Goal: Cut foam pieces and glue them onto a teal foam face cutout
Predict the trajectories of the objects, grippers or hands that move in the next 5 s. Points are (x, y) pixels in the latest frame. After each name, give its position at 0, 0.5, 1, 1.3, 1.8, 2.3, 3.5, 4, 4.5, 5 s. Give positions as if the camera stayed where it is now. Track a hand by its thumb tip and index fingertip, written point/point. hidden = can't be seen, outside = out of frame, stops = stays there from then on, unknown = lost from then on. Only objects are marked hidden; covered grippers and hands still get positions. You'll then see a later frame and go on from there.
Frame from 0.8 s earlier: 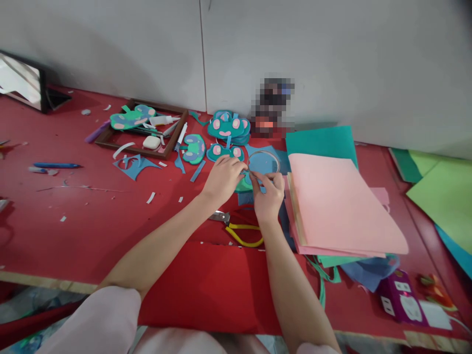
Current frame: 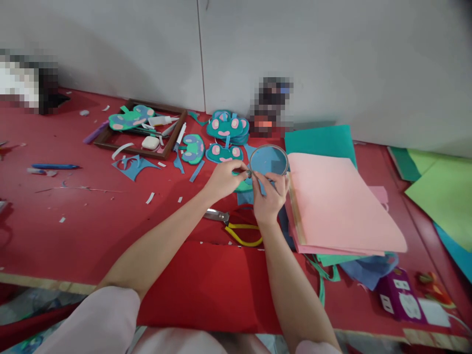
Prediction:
short white piece of tape: hidden (217, 147) (236, 154) (238, 163) (235, 163) (235, 163) (254, 169) stops
small blue foam strip: (262, 188) (259, 190) (271, 180) (273, 180) hidden hidden hidden hidden hidden hidden
left hand: (248, 174)/(248, 176) (222, 160)/(225, 163) (232, 159)/(236, 154) (235, 164)/(240, 161) (221, 154)/(237, 162) (222, 154)/(236, 162) (235, 159)/(256, 167) (234, 158)/(254, 165) (247, 170)/(253, 167) (246, 172)/(253, 166)
right hand: (255, 179)/(253, 173) (251, 179)/(248, 175) (266, 175)/(269, 163) (268, 175)/(266, 171) (246, 180)/(254, 180) (248, 182)/(254, 181) (264, 171)/(261, 171) (260, 172)/(255, 173) stops

